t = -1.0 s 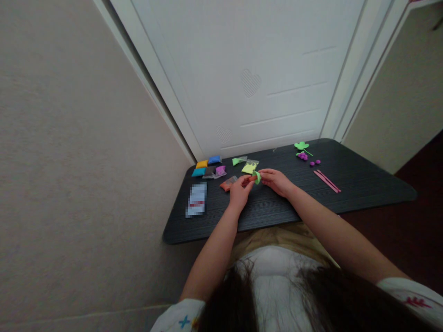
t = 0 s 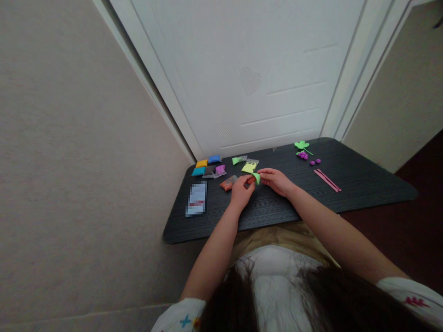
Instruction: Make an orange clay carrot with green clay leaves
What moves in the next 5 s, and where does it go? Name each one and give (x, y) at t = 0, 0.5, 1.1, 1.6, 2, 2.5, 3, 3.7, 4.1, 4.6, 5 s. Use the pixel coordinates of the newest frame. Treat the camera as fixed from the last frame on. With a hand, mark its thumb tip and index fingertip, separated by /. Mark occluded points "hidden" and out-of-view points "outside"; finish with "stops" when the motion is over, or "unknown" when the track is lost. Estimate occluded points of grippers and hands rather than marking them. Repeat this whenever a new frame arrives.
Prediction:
left hand: (253, 183)/(254, 177) (254, 183)/(253, 176) (254, 185)/(253, 176) (251, 183)/(250, 179) (249, 179)/(249, 181) (251, 180)/(250, 182) (250, 181)/(249, 183) (251, 181)/(250, 184) (252, 180)/(251, 185) (252, 179)/(247, 184) (249, 179)/(246, 184)

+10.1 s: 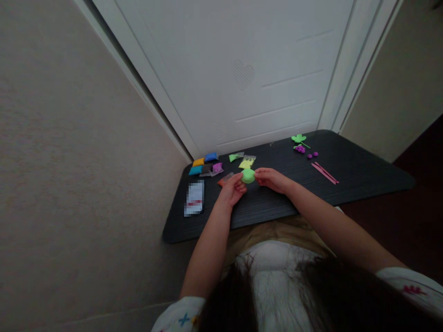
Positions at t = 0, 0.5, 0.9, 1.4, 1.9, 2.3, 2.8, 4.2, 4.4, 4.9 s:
green clay cap: (248, 175) (250, 176) (249, 174) (248, 174) (245, 174) (246, 175) (247, 176) (253, 175) (254, 174) (259, 166)
left hand: (242, 175)/(239, 181) (245, 177)/(241, 181) (243, 176)/(240, 180) (242, 174)/(239, 179) (241, 173)/(238, 179) (242, 174)/(239, 180) (243, 175)/(241, 180) (248, 179)/(248, 179) (255, 185)/(255, 183) (254, 192)/(259, 184)
right hand: (256, 176)/(255, 175) (257, 173)/(257, 174) (257, 174)/(257, 175) (256, 172)/(255, 173) (253, 179)/(249, 171) (253, 179)/(250, 175) (253, 179)/(250, 173) (257, 172)/(258, 172) (257, 172)/(258, 172) (265, 162)/(263, 164)

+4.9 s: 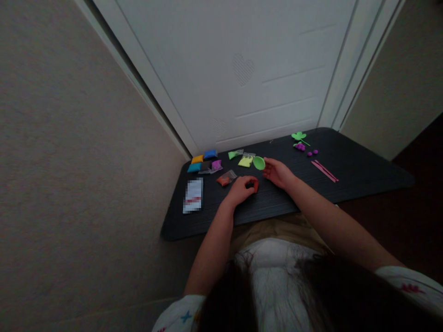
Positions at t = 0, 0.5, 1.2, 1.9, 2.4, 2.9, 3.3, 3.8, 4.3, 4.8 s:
green clay cap: (259, 163) (261, 161) (253, 169) (252, 171) stops
orange clay carrot body: (255, 186) (252, 177) (248, 172) (247, 174) stops
left hand: (253, 190)/(259, 182) (251, 178)/(251, 172) (250, 175)/(247, 170) (251, 176)/(248, 171) (250, 177)/(247, 171) (249, 176)/(250, 171) stops
right hand: (265, 159)/(263, 162) (267, 159)/(264, 160) (259, 167)/(257, 167) (258, 169)/(256, 168) (257, 170)/(256, 168) stops

